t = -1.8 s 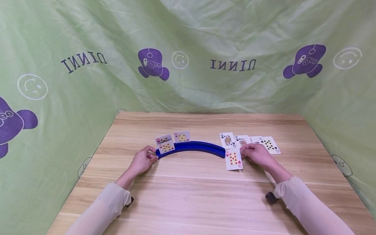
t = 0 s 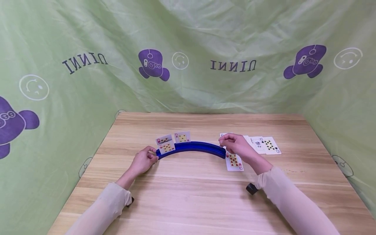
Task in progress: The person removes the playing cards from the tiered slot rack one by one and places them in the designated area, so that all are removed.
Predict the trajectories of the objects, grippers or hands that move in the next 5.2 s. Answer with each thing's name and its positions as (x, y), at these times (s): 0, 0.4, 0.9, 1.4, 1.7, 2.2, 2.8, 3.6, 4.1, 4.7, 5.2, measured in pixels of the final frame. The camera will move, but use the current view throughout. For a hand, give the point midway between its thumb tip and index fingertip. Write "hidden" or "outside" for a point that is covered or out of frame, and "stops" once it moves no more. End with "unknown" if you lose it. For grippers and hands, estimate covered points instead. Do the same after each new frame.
five of diamonds playing card: (183, 138) (183, 138) (183, 138) (183, 138) (183, 138) (183, 138) (183, 138) (186, 135) (191, 136) (199, 138) (206, 141)
right hand: (222, 142) (216, 140) (207, 138) (200, 136) (196, 135) (192, 135) (189, 136) (192, 132) (198, 133) (206, 134) (214, 136)

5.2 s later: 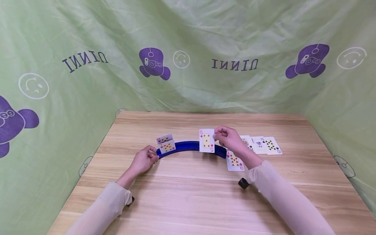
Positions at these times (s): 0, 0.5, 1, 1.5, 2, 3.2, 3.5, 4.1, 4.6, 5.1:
five of diamonds playing card: (207, 140) (214, 143) (222, 144) (230, 145) (238, 149) (250, 157) (251, 159) (252, 162) stops
right hand: (214, 135) (222, 137) (230, 139) (239, 141) (246, 143) (258, 150) (258, 152) (259, 156) (257, 155) (249, 151)

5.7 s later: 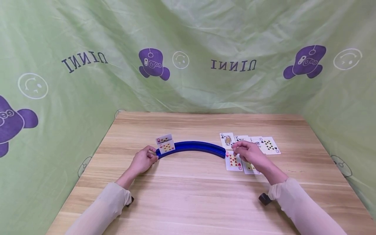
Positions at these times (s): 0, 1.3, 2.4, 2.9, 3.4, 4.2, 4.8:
right hand: (234, 149) (204, 145) (183, 144) (177, 143) (175, 143) (174, 141) (177, 141)

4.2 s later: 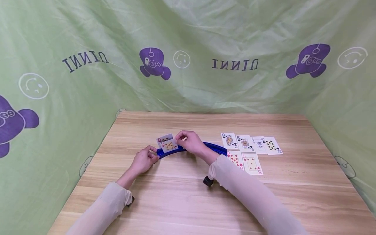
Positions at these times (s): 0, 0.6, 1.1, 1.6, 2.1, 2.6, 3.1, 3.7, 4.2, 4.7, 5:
seven of hearts playing card: (170, 146) (173, 147) (178, 148) (186, 148) (195, 149) (206, 149) (215, 150) (227, 152) (235, 153) (246, 154) (251, 155)
right hand: (175, 141) (178, 141) (183, 141) (191, 141) (201, 142) (212, 142) (222, 142) (234, 144) (243, 145) (255, 146) (260, 146)

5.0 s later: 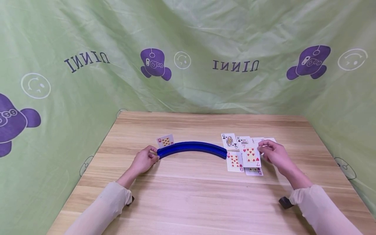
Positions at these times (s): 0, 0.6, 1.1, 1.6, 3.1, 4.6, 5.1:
seven of hearts playing card: (251, 155) (261, 157) (266, 159) (269, 161) (269, 165) stops
right hand: (260, 147) (268, 150) (274, 152) (277, 154) (267, 153) (231, 145) (220, 144)

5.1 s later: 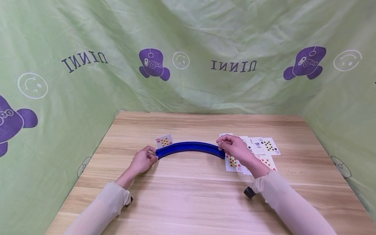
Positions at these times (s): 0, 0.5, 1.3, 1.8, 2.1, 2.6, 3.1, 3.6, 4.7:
eight of hearts playing card: (164, 142) (164, 142) (164, 142) (164, 142) (164, 142) (164, 142) (164, 142) (165, 142) (173, 138)
right hand: (219, 144) (208, 140) (193, 138) (185, 138) (181, 138) (175, 137) (172, 137) (170, 138) (179, 134)

